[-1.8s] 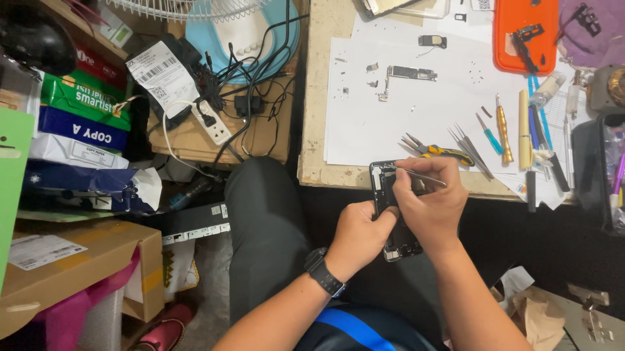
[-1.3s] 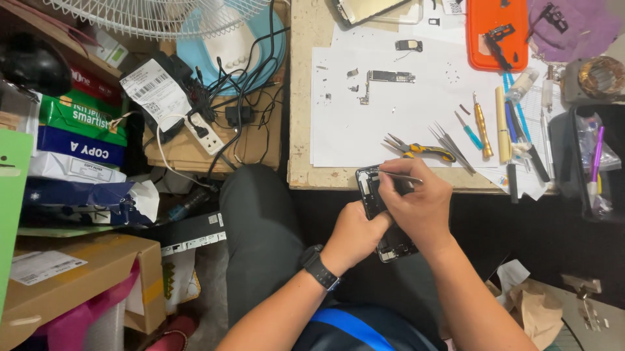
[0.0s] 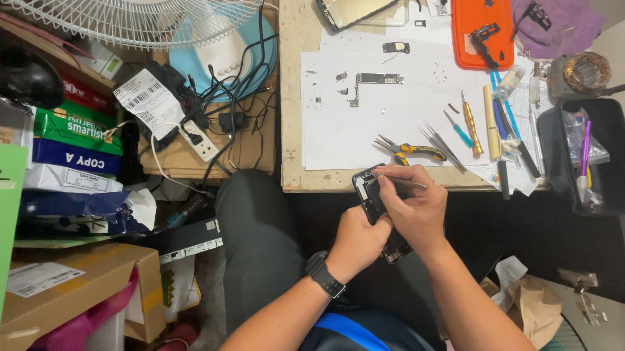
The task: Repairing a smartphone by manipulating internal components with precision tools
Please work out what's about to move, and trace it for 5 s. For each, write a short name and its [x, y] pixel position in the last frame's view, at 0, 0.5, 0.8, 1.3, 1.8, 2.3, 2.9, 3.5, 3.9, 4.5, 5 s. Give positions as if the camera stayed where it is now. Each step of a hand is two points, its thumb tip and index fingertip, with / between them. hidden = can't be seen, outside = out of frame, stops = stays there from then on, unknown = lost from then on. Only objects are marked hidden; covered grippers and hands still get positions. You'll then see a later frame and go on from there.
metal tweezers: [403, 181] [405, 179] [404, 176] [406, 177] [406, 177] [406, 178] [406, 178] [406, 178] [405, 182] [393, 179] [391, 175]
left hand: [382, 213]/[389, 228] [383, 213]/[388, 228] [384, 216]/[392, 230] [386, 218]/[393, 229] [384, 217]/[391, 229] [382, 218]/[391, 231] [384, 217]/[392, 230] [382, 217]/[390, 233] [381, 215]/[389, 230] [388, 216]/[391, 224] [374, 200]/[380, 216]

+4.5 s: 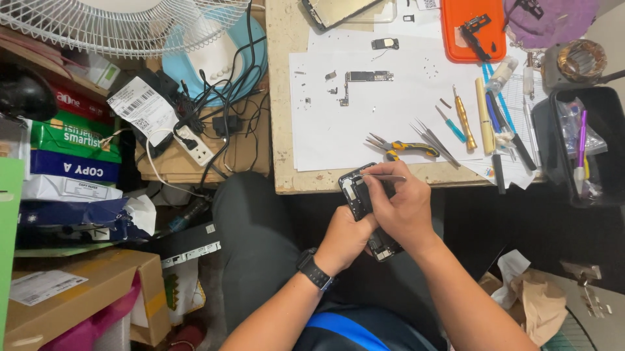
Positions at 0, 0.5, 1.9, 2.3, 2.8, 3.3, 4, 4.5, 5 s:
left hand: [383, 215]/[386, 223] [368, 199]/[375, 215] stops

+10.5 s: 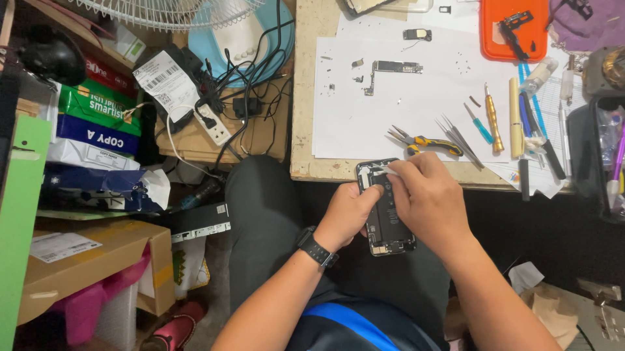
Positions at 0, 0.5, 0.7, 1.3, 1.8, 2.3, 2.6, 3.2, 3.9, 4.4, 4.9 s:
opened black smartphone chassis: [387, 207] [386, 207] [386, 208] [385, 207] [385, 206] [386, 207] [385, 207] [383, 208] [369, 215] [361, 212] [362, 213]
metal tweezers: [390, 171] [386, 169] [386, 169] hidden hidden hidden hidden hidden hidden [449, 138] [449, 138]
yellow and black needle-nose pliers: [418, 142] [418, 142] [418, 142] [418, 142] [418, 142] [418, 142] [418, 142] [418, 142] [418, 145] [382, 197] [379, 196]
left hand: [381, 190]/[381, 205] [382, 189]/[382, 206] [382, 190]/[383, 206] [380, 192]/[383, 206] [379, 190]/[381, 205] [379, 190]/[381, 205] [379, 190]/[381, 205] [382, 187]/[382, 204] [371, 190]/[373, 200] [353, 188]/[360, 206] [356, 190]/[366, 202]
right hand: [396, 173]/[393, 167] [396, 172]/[395, 167] [396, 175]/[390, 164] [397, 172]/[387, 167] [392, 167]/[389, 165] [395, 170]/[395, 169] [398, 168]/[389, 166] [445, 129]/[445, 125] [417, 156]/[424, 130] [387, 192]/[368, 199] [383, 187]/[364, 193]

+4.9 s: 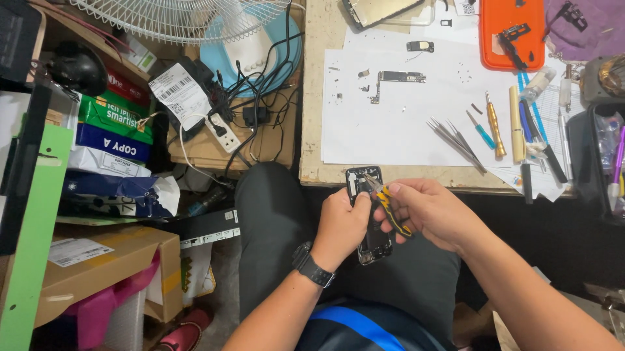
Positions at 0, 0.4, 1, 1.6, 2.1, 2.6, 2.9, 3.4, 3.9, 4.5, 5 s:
opened black smartphone chassis: [369, 214] [371, 216] [373, 217] [374, 218] [374, 219] [373, 221] [369, 224] [363, 233] [355, 229] [357, 228] [370, 224]
yellow and black needle-nose pliers: [385, 198] [385, 198] [388, 200] [388, 199] [392, 199] [401, 202] [407, 206] [404, 204] [416, 200] [431, 182] [496, 170]
left hand: [363, 193]/[373, 205] [367, 191]/[373, 206] [367, 191]/[374, 206] [369, 195]/[375, 211] [368, 197]/[376, 211] [370, 202]/[372, 219] [369, 205]/[370, 221] [365, 215]/[367, 227] [360, 209]/[350, 219] [361, 207]/[364, 218] [374, 201]/[366, 214]
right hand: [389, 190]/[371, 196] [390, 190]/[371, 197] [392, 192]/[373, 198] [393, 192]/[375, 200] [396, 190]/[377, 198] [411, 198]/[388, 197] [414, 194]/[398, 199] [410, 211]/[406, 204] [423, 209]/[416, 197] [424, 186]/[427, 167] [489, 179]/[501, 157]

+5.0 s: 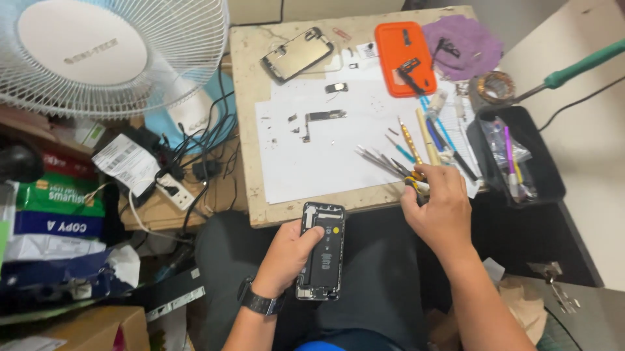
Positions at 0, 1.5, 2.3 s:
opened black smartphone chassis: [320, 252] [330, 246] [333, 239]
yellow and black needle-nose pliers: [414, 181] [343, 220] [340, 219]
left hand: [321, 229]/[315, 243] [311, 219]/[320, 225] [318, 222]/[327, 222]
right hand: [414, 190]/[417, 169] [343, 229]/[346, 209] [339, 227]/[343, 210]

